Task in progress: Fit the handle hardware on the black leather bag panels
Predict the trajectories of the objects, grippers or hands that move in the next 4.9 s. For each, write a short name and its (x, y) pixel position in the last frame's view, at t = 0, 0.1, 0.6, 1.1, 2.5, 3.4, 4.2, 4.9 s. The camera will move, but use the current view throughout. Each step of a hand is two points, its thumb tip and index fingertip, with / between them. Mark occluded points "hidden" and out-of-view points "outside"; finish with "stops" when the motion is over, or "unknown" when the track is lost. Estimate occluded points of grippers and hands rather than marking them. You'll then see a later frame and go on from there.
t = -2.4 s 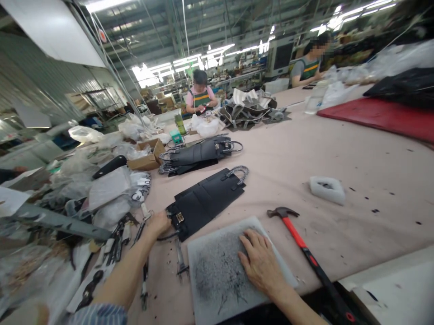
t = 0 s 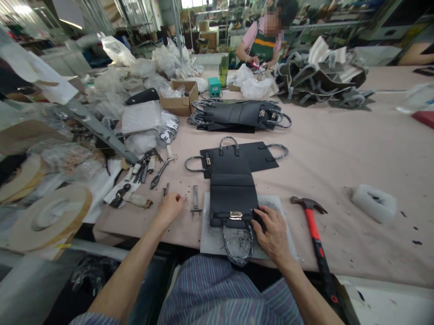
two-pronged metal punch: (196, 200) (196, 200) (187, 194) (197, 203) (205, 213) (205, 212) (204, 217) (210, 213)
left hand: (186, 197)/(183, 202) (196, 198)/(190, 203) (196, 197)/(194, 200) (206, 208)/(204, 204) (214, 215)/(215, 213) (214, 214)/(215, 211) (213, 218)/(214, 214) (217, 215)/(218, 212)

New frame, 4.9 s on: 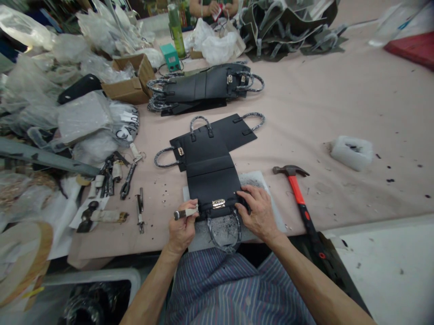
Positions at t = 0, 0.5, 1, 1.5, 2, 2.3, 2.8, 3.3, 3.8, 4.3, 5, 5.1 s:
red and black claw hammer: (300, 202) (300, 202) (300, 202) (298, 202) (299, 202) (299, 203) (298, 202) (296, 208) (276, 219) (318, 235) (296, 195) (301, 201)
two-pronged metal punch: (186, 213) (192, 211) (192, 211) (190, 211) (191, 208) (194, 205) (191, 210) (193, 207) stops
right hand: (239, 203)/(236, 194) (239, 204)/(237, 195) (257, 201)/(256, 191) (291, 209)/(299, 200) (296, 206)/(300, 198) (296, 206)/(300, 198) (297, 206)/(300, 201) (288, 206)/(289, 208) (265, 233)/(274, 243) (277, 265)/(280, 261) (282, 200)/(281, 193) (254, 204)/(255, 190)

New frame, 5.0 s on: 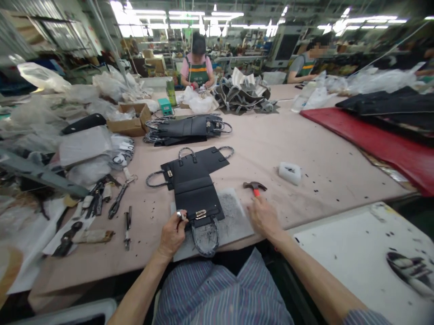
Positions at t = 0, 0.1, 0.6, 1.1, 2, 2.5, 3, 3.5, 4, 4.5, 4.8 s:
two-pronged metal punch: (182, 215) (181, 216) (175, 219) (168, 213) (194, 205) (201, 207) (201, 209) (204, 211) stops
left hand: (184, 219)/(187, 214) (185, 219)/(186, 213) (182, 218)/(183, 217) (178, 215)/(180, 213) (204, 206)/(203, 203) (210, 208)/(210, 206) (210, 208)/(210, 206) (213, 210)/(214, 208) stops
right hand: (249, 207)/(248, 202) (229, 211)/(229, 200) (206, 224)/(209, 203) (205, 224)/(209, 203) (225, 217)/(222, 207) stops

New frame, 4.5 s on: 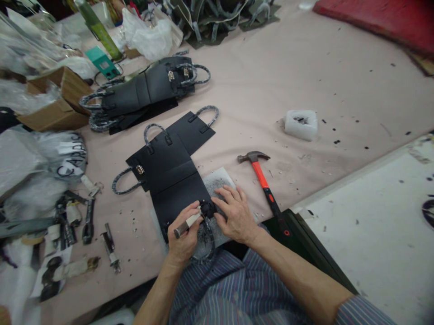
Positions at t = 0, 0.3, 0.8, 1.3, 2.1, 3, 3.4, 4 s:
red and black claw hammer: (266, 187) (266, 187) (266, 187) (266, 187) (266, 187) (266, 187) (266, 187) (265, 197)
two-pronged metal punch: (189, 224) (191, 219) (192, 215) (194, 216) (196, 217) (198, 218) (197, 215) (199, 212)
right hand: (218, 215)/(211, 200) (218, 215)/(210, 200) (217, 215)/(211, 201) (217, 215)/(211, 202) (217, 215)/(211, 202) (217, 216)/(211, 202) (220, 212)/(214, 200) (252, 193)/(256, 194)

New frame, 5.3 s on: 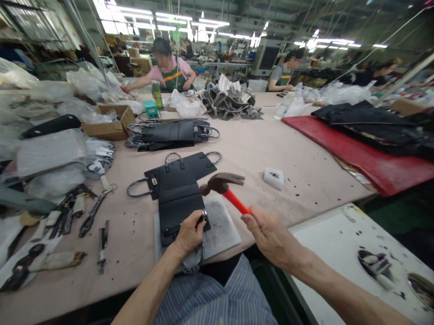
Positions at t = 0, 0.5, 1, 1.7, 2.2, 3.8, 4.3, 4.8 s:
red and black claw hammer: (248, 215) (238, 224) (251, 210) (254, 215) stops
two-pronged metal punch: (203, 217) (200, 217) (200, 216) (167, 195) (132, 233) stops
straight metal punch with taped band: (102, 250) (102, 250) (102, 250) (102, 250) (102, 250) (102, 250) (99, 250) (93, 246)
left hand: (202, 221)/(207, 215) (202, 221)/(205, 217) (202, 222)/(205, 217) (178, 199)/(178, 199) (156, 232)/(157, 228) (128, 237)/(132, 231) (102, 240)/(98, 241) (101, 240)/(98, 242)
right hand: (243, 215)/(250, 229) (242, 223)/(247, 233) (248, 208)/(248, 214) (205, 228)/(200, 213) (202, 223)/(198, 224) (207, 227)/(197, 218) (209, 226)/(200, 216) (209, 224)/(201, 216)

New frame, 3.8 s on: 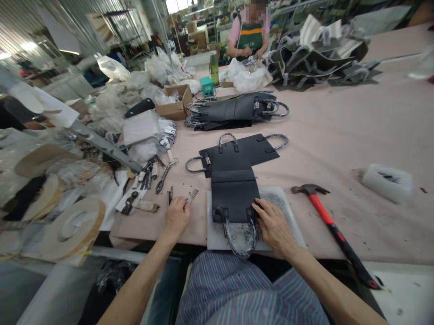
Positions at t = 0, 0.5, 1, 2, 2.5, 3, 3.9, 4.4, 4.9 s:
straight metal punch with taped band: (170, 198) (167, 206) (166, 202) (201, 203) (224, 204) (227, 206) (231, 209) (235, 205) (235, 202)
left hand: (188, 203)/(190, 200) (170, 200)/(167, 199) (170, 200)/(168, 201) (209, 208)/(207, 202) (230, 209)/(231, 205) (232, 211)/(233, 207) (233, 211)/(235, 209) (235, 209)/(237, 207) (236, 208)/(237, 206)
right hand: (262, 218)/(251, 206) (264, 217)/(254, 205) (265, 216)/(256, 204) (263, 214)/(255, 203) (263, 214)/(255, 203) (264, 214)/(256, 203) (264, 213)/(257, 203) (265, 214)/(256, 204) (319, 222)/(325, 214)

